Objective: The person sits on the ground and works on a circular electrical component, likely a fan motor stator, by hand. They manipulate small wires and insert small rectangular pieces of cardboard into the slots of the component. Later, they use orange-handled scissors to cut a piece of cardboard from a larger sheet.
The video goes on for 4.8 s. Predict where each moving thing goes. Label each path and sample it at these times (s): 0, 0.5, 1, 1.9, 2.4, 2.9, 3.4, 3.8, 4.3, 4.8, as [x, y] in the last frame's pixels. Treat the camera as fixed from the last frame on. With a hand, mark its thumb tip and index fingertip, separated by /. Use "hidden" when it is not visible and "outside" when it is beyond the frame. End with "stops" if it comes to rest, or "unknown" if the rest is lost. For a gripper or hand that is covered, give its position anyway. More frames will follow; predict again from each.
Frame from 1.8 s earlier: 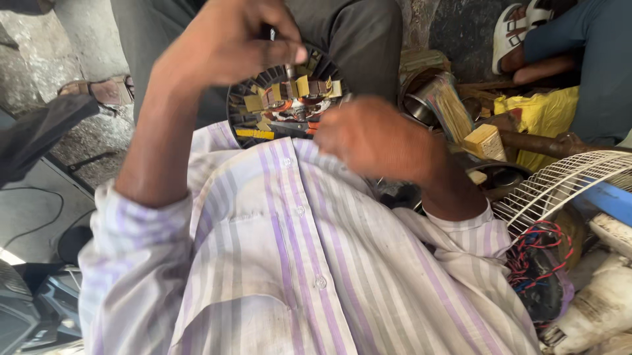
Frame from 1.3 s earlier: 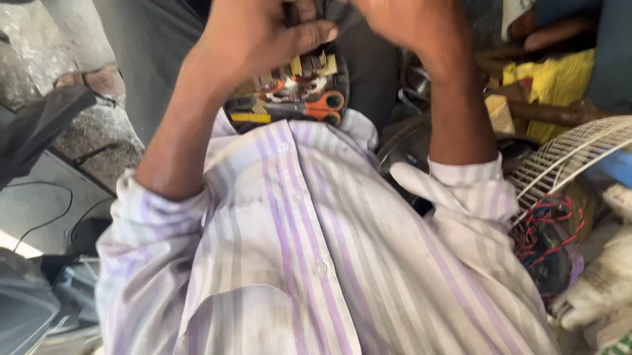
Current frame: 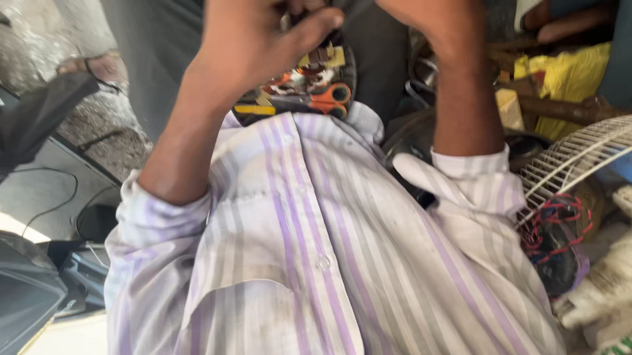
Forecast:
fan motor stator with metal shaft: [308, 61] [324, 62] [324, 62] [301, 74] [295, 67] [293, 69] [297, 71] [305, 68] [304, 77] [298, 72]
thin copper wire: hidden hidden hidden hidden [381, 30] [352, 41] [323, 51] hidden hidden hidden
left hand: [330, 17]/[317, 13] [309, 87]/[297, 92] [299, 78]/[306, 71] [314, 7]/[302, 6] [352, 42]/[328, 32] [338, 10]/[324, 8] [309, 44]/[310, 35] [319, 118]/[321, 116] [316, 52]/[320, 41] [331, 31]/[315, 18]
right hand: [330, 23]/[340, 20] [299, 3]/[302, 0] [338, 120]/[349, 113] [419, 76]/[418, 58] [398, 8]/[416, 9] [376, 18]/[393, 14] [355, 97]/[354, 95] [328, 50]/[330, 46] [335, 143]/[341, 137] [345, 32]/[356, 19]

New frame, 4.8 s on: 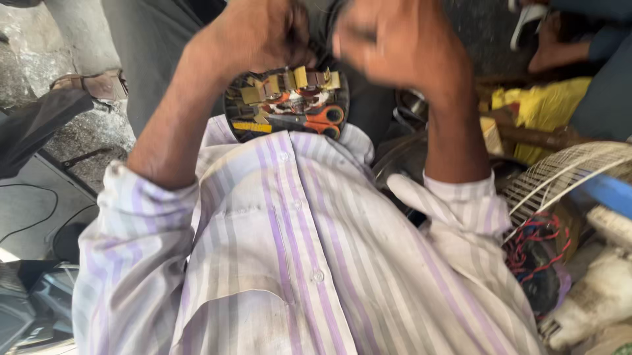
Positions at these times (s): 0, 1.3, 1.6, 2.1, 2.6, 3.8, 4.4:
left hand: [324, 46]/[309, 34] [316, 53]/[311, 48] [304, 123]/[289, 128] [312, 51]/[313, 42] [302, 47]/[291, 36] [312, 61]/[298, 58] [327, 49]/[316, 40]
right hand: [337, 48]/[348, 36] [328, 37]/[338, 27] [315, 111]/[320, 105] [325, 131]/[331, 123] [335, 66]/[345, 55] [336, 34]/[345, 21] unknown

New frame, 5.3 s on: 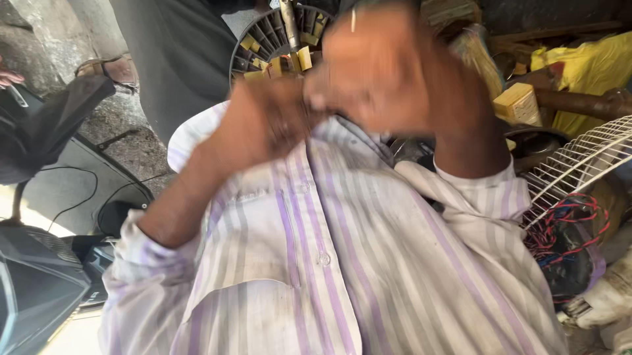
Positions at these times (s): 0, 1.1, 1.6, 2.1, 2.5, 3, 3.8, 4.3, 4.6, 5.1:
fan motor stator with metal shaft: [289, 67] [299, 78] [291, 74] [299, 68] [294, 71] [295, 75] [305, 68] [288, 74] [292, 71] [307, 68]
left hand: [306, 99]/[295, 102] [314, 46]/[312, 40] [318, 34]/[306, 25] [298, 36]/[280, 36] [308, 98]/[308, 80] [310, 109]/[308, 99] [299, 49]/[286, 47] [311, 111]/[303, 107] [285, 97]/[267, 74] [302, 93]/[283, 39]
right hand: [326, 102]/[345, 97] [338, 119]/[340, 112] [329, 61]/[337, 53] outside [323, 66]/[332, 51] [326, 8]/[332, 5] outside [307, 86]/[315, 78] [322, 9]/[329, 9] [331, 98]/[317, 47]

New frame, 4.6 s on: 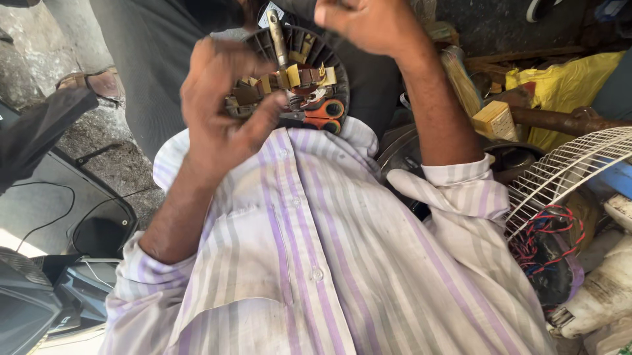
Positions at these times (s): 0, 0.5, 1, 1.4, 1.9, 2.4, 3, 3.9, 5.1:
fan motor stator with metal shaft: [288, 80] [303, 77] [303, 78] [310, 72] [302, 76] [306, 91] [303, 91] [302, 85] [292, 91]
left hand: [282, 105]/[265, 83] [298, 101]/[280, 49] [295, 104]/[304, 85] [312, 92]/[319, 74] [290, 102]/[289, 42] [292, 114]/[302, 72] [292, 106]/[294, 93] [307, 138]/[316, 128] [328, 57]/[309, 50]
right hand: [316, 20]/[323, 19] [327, 106]/[313, 57] [315, 110]/[308, 63] [313, 107]/[308, 63] [317, 101]/[313, 66] [324, 102]/[306, 76] [317, 80]/[311, 74] [351, 149]/[359, 141] [345, 42]/[352, 31]

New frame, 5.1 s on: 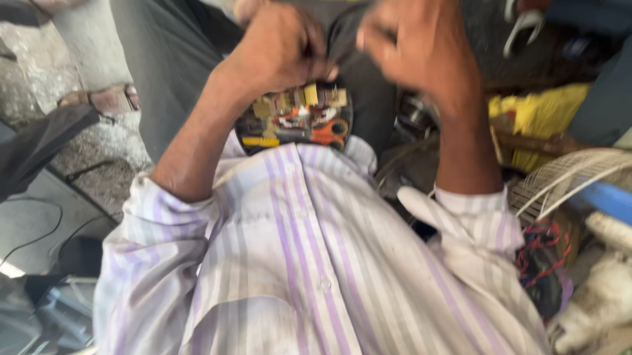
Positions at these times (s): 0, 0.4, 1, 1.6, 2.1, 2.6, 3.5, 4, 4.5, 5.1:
fan motor stator with metal shaft: [299, 99] [306, 93] [311, 99] [307, 97] [301, 96] [326, 93] [315, 98] [310, 105] [309, 94] [304, 97]
left hand: [335, 68]/[317, 60] [322, 137]/[314, 129] [318, 76]/[320, 72] [327, 66]/[324, 58] [338, 60]/[323, 55] [314, 78]/[304, 78] [319, 91]/[316, 87] [336, 67]/[324, 59] [353, 60]/[338, 59] [341, 58]/[333, 51]
right hand: [351, 54]/[358, 44] [348, 70]/[358, 63] [345, 154]/[339, 151] [346, 139]/[345, 133] [348, 66]/[353, 64] [335, 44]/[335, 37] [344, 145]/[354, 138] [350, 136]/[353, 131] unknown

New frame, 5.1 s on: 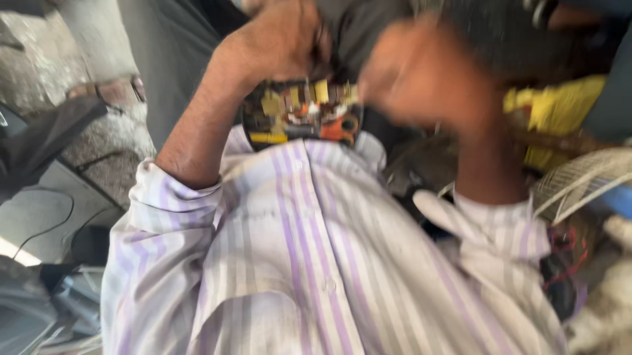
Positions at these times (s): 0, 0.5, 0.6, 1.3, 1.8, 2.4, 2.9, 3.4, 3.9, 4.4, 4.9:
fan motor stator with metal shaft: [310, 96] [325, 79] [316, 102] [326, 96] [311, 101] [313, 93] [338, 88] [295, 127] [285, 112] [290, 110] [292, 103]
left hand: [348, 56]/[340, 48] [340, 58]/[332, 59] [338, 65]/[339, 62] [326, 90]/[326, 87] [342, 72]/[330, 65] [341, 63]/[344, 54] [306, 95]/[300, 76] [271, 122]/[279, 103] [268, 126]/[265, 108] [269, 115]/[275, 101] [253, 110]/[251, 99]
right hand: [355, 105]/[359, 99] [351, 82]/[352, 76] [359, 129]/[356, 127] [353, 147]/[351, 144] [352, 126]/[357, 123] [350, 106]/[358, 100] [344, 36]/[347, 25] [298, 96]/[284, 75] [275, 121]/[263, 86] [271, 125]/[257, 90] [290, 97]/[268, 86]

